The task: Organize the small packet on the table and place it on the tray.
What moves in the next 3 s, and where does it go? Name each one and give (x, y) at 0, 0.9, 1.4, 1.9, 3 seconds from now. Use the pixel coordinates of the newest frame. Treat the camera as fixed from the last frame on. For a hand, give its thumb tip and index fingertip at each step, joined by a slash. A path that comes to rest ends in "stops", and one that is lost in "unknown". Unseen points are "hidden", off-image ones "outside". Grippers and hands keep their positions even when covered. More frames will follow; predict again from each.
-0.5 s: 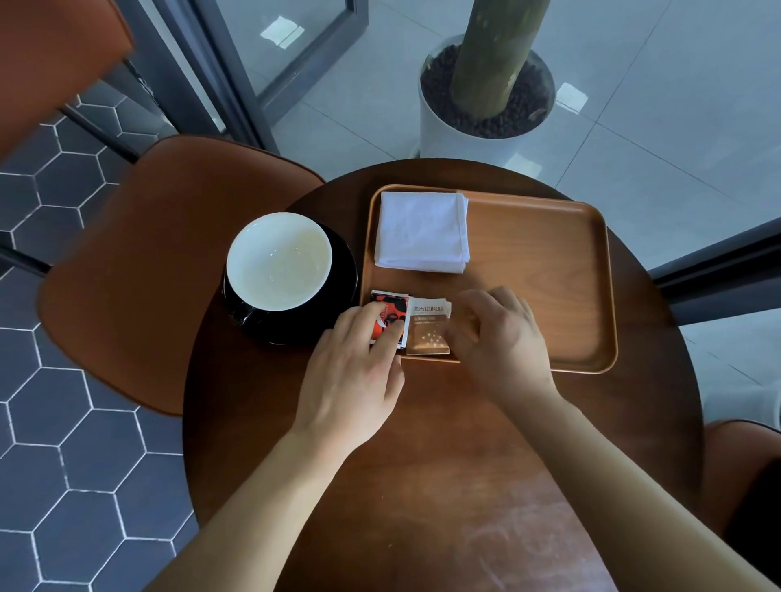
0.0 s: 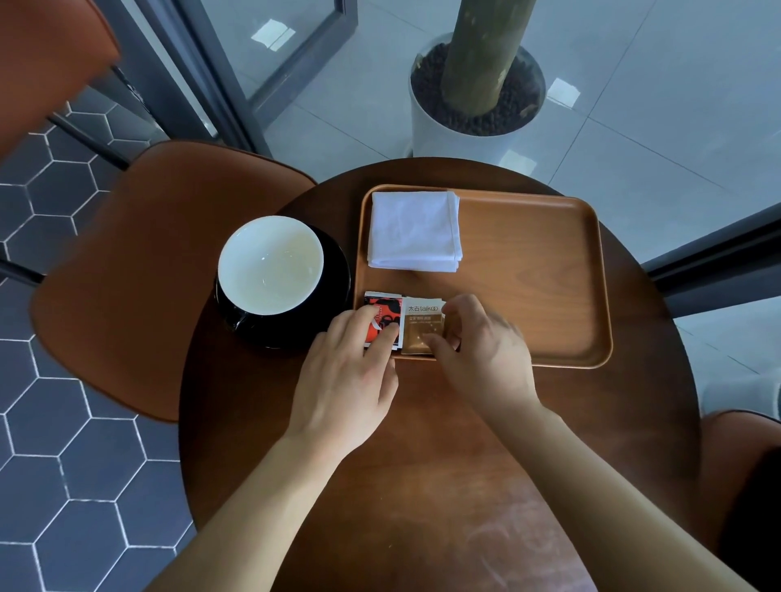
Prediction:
right hand: (428, 335)/(446, 315) (435, 325)/(446, 323) (437, 318)/(451, 321) (435, 320)/(448, 322) (439, 325)/(451, 320)

